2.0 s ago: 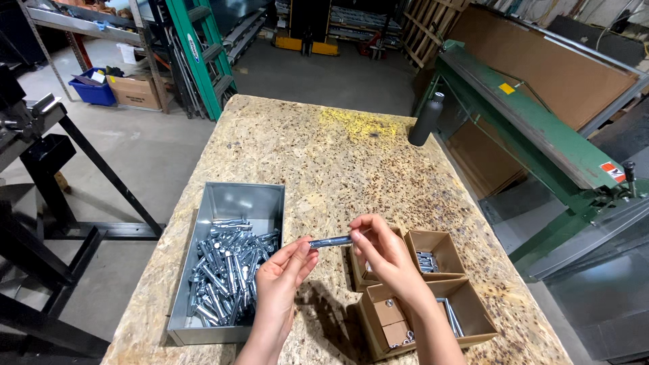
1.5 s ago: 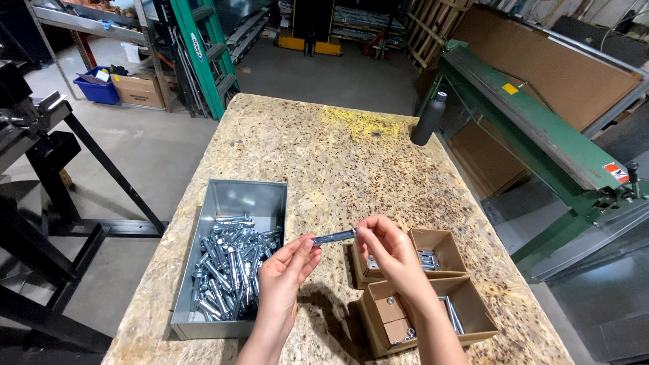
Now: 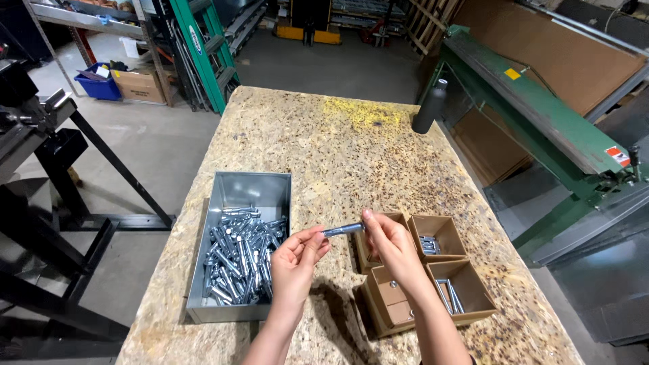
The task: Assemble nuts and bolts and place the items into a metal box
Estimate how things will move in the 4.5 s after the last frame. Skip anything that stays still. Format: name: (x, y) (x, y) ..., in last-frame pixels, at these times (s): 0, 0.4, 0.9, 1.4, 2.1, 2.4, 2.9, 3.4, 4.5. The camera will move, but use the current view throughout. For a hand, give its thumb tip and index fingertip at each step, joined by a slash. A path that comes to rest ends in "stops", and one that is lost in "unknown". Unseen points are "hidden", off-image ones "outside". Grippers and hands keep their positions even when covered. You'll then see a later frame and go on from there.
steel bolt with sleeve and nut: (342, 230) (343, 251) (331, 243) hidden hidden hidden hidden hidden hidden
left hand: (322, 239)/(324, 228) (320, 260)/(322, 249) (320, 265)/(326, 250) (252, 257)/(246, 248) (256, 246)/(250, 236) (258, 247)/(253, 237) (275, 249)/(265, 238) (300, 251)/(301, 238) (305, 254)/(307, 241)
right hand: (365, 214)/(375, 243) (365, 233)/(375, 261) (385, 240)/(380, 259) (406, 261)/(406, 272) (390, 288)/(395, 293) (393, 279)/(397, 287) (451, 265)/(448, 264) (441, 279)/(444, 275) (446, 294)/(448, 272)

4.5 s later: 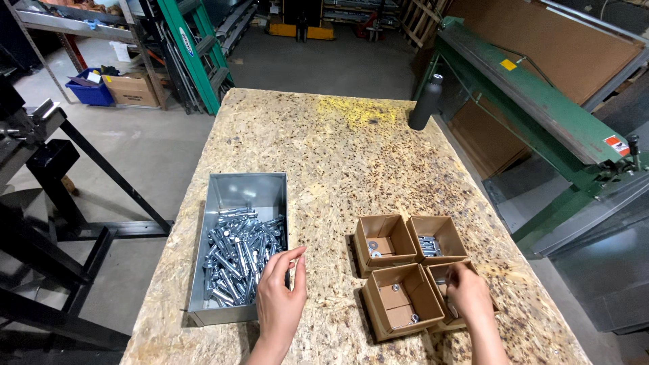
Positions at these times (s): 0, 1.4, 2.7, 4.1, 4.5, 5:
long steel bolt: hidden (371, 284) (332, 248) (356, 283) (365, 296) (351, 291)
slotted metal sleeve: hidden hidden hidden (400, 265) (399, 275) (358, 287)
left hand: (303, 263)/(304, 250) (334, 273)/(334, 255) (312, 263)/(313, 252) (328, 300)/(330, 291) (338, 319)/(337, 302) (334, 312)/(335, 295)
right hand: (448, 296)/(450, 272) (373, 289)/(375, 280) (428, 243)/(415, 237) (390, 277)/(392, 269) (393, 285)/(393, 277) (376, 314)/(373, 297)

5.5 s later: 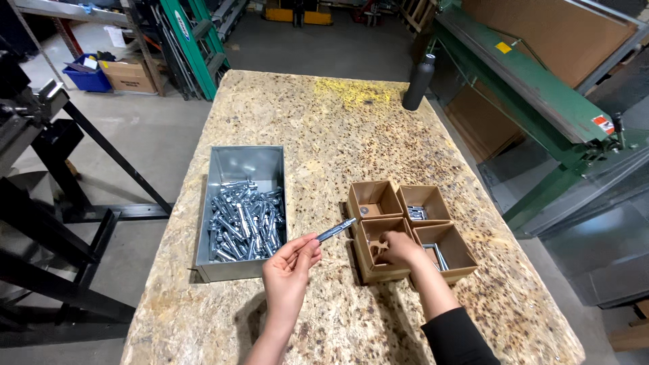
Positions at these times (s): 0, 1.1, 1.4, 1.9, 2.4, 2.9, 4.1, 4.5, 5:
long steel bolt: (333, 231) (338, 219) (337, 220) (334, 218) (332, 216) (332, 216) (337, 214) (329, 213) (329, 211)
slotted metal sleeve: (336, 230) (340, 218) (339, 219) (335, 217) (333, 216) (333, 215) (338, 214) (331, 213) (331, 210)
flat metal washer: (364, 210) (364, 210) (364, 210) (364, 210) (364, 210) hidden (357, 202) (345, 204) (345, 202)
left hand: (316, 248)/(314, 234) (320, 232)/(320, 221) (318, 232)/(318, 221) (316, 230)/(316, 220) (314, 228)/(314, 217) (315, 227)/(315, 216) (321, 229)/(319, 218) (315, 227)/(315, 218) (311, 225)/(314, 216)
right hand: (372, 259)/(380, 239) (363, 249)/(373, 245) (362, 245)/(369, 245) (365, 248)/(374, 243) (385, 212)/(383, 222) (369, 208)/(359, 203) (357, 212)/(359, 196) (345, 220)/(345, 195) (383, 260)/(369, 235)

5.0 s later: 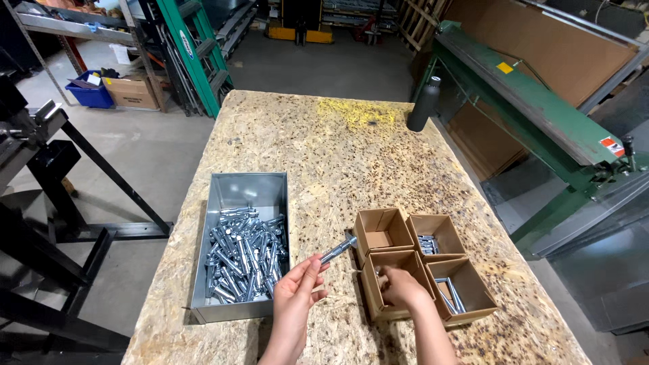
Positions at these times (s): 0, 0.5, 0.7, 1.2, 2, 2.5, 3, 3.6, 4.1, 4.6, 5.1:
long steel bolt: (337, 250) (336, 251) (339, 252) (344, 256) (345, 260) (342, 256) (343, 255) (344, 255) (345, 257) (347, 260) (298, 241)
slotted metal sleeve: (339, 249) (338, 250) (341, 251) (345, 256) (347, 259) (344, 255) (344, 254) (345, 254) (346, 256) (348, 260) (301, 239)
flat metal washer: (354, 240) (353, 242) (357, 244) (362, 249) (362, 254) (360, 249) (359, 249) (363, 248) hidden hidden hidden
small hex nut: hidden hidden (380, 246) (368, 245) (368, 252) (364, 248) (364, 247) (367, 246) (365, 251) (367, 254) (317, 232)
left hand: (317, 267)/(320, 254) (316, 265)/(319, 253) (320, 267)/(320, 255) (323, 270)/(324, 257) (326, 273)/(326, 258) (323, 269)/(323, 256) (321, 268)/(322, 256) (323, 267)/(324, 255) (325, 270)/(325, 256) (327, 274)/(327, 261) (297, 258)/(305, 247)
right hand: (392, 297)/(377, 269) (398, 284)/(383, 284) (380, 257)/(376, 252) (368, 250)/(363, 236) (366, 240)/(366, 269) (366, 242)/(358, 250) (376, 242)/(387, 276) (367, 256)/(360, 249) (366, 249)/(359, 255) (367, 247)/(367, 261) (366, 250)/(357, 258)

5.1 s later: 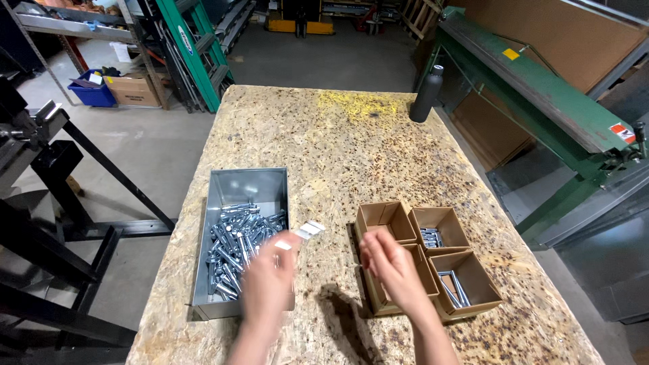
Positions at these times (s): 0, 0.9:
left hand: (298, 253)/(306, 241) (349, 254)/(350, 240)
right hand: (367, 244)/(359, 251) (381, 252)/(376, 256)

